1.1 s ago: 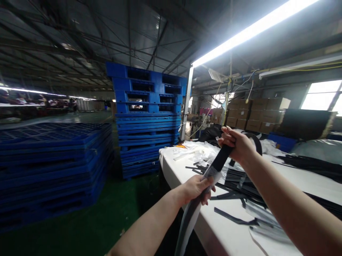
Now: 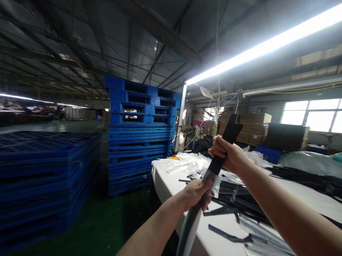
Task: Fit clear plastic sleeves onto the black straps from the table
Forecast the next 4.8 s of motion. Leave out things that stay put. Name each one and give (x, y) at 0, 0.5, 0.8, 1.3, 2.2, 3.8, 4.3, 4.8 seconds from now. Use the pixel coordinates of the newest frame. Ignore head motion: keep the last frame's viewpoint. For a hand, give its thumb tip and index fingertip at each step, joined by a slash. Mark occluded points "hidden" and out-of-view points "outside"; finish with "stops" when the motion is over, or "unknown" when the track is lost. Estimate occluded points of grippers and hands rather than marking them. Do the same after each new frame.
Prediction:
bundle of black straps in clear sleeves: (202, 196) (201, 199) (200, 205) (200, 211) (200, 210) hidden hidden hidden
left hand: (211, 180)/(212, 196) (212, 177)/(215, 193) (214, 176)/(216, 192) (218, 178)/(219, 196) (213, 163)/(213, 178) unknown
right hand: (216, 137)/(215, 141) (225, 122)/(219, 123) (226, 125)/(229, 113) (228, 117)/(229, 108) (248, 129)/(234, 131) unknown

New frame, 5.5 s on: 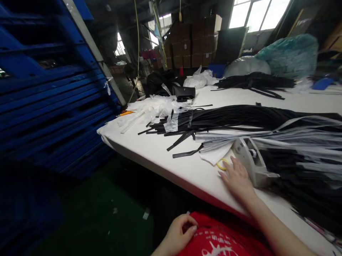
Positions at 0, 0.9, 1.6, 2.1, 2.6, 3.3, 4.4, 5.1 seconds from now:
clear plastic sleeve: hidden (212, 150) (218, 148) (172, 188) outside (181, 204) hidden hidden
left hand: (197, 229)/(197, 228) (194, 226)/(196, 224) (205, 198)/(207, 195) unknown
right hand: (222, 172)/(224, 163) (207, 156)/(206, 159) (210, 146)/(208, 146) unknown

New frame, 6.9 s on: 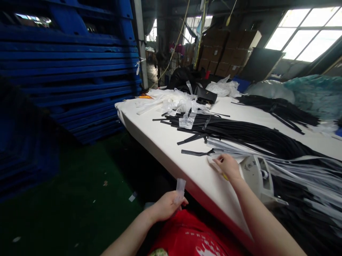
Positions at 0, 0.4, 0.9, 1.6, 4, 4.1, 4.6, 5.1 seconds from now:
clear plastic sleeve: (180, 192) (194, 202) (145, 190) (89, 250) (145, 184) (148, 181) (169, 186) (171, 192)
clear plastic sleeve: (219, 161) (222, 160) (192, 176) (126, 212) hidden hidden hidden hidden
black strap: hidden hidden hidden hidden (232, 143) (226, 145) (219, 153) (216, 157)
left hand: (186, 197)/(188, 206) (199, 211)/(198, 221) (153, 172)/(157, 161) (109, 215)/(119, 211) (148, 186)/(155, 188) (151, 185)/(158, 184) (177, 179)/(182, 190) (171, 197)/(177, 195)
right hand: (215, 159)/(218, 162) (222, 157)/(222, 158) outside (142, 191)/(146, 191) (195, 134)/(195, 131) (188, 139)/(190, 137) (186, 165)/(185, 159) (182, 167)/(179, 169)

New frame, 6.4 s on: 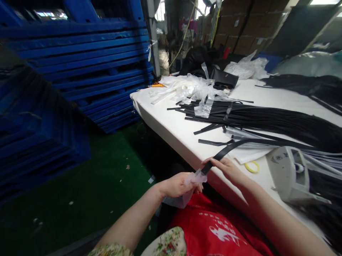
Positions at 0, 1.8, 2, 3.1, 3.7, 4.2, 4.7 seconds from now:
clear plastic sleeve: (190, 186) (190, 166) (191, 166) (197, 179) (190, 180) (190, 185) (192, 183)
black strap: (240, 143) (221, 149) (220, 148) (220, 161) (224, 157) (250, 148) (246, 146)
black strap: hidden hidden (240, 120) (220, 124) (252, 131) (238, 138) (214, 149)
left hand: (200, 184)/(203, 193) (193, 167)/(194, 177) (194, 168)/(196, 178) (202, 180)/(204, 187) (195, 179)/(199, 184) (201, 180)/(203, 182) (203, 174)/(206, 176)

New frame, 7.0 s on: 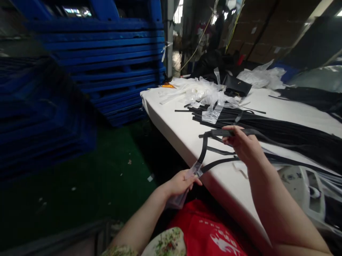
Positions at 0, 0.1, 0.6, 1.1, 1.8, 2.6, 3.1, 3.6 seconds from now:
clear plastic sleeve: (184, 186) (184, 189) (183, 199) (182, 203) (192, 192) (130, 190) (152, 198) (171, 201)
black strap: (224, 161) (225, 164) (259, 163) (265, 167) (262, 162) (207, 146) (204, 148) (224, 159)
black strap: (205, 142) (205, 146) (208, 145) (204, 145) (203, 140) (163, 127) (187, 128) (199, 133)
black strap: (251, 132) (267, 140) (248, 164) (241, 163) (245, 157) (198, 139) (196, 137) (215, 145)
left hand: (199, 176)/(202, 186) (200, 177)/(203, 188) (206, 186)/(206, 196) (204, 184)/(201, 197) (203, 177)/(197, 187) (145, 160)/(144, 172) (171, 164)/(180, 175) (192, 174)/(181, 160)
right hand: (234, 129)/(229, 130) (238, 139)/(229, 138) (213, 168)/(205, 170) (217, 158)/(203, 160) (220, 151)/(209, 160) (163, 117)/(152, 126) (170, 131)/(168, 133) (193, 128)/(192, 133)

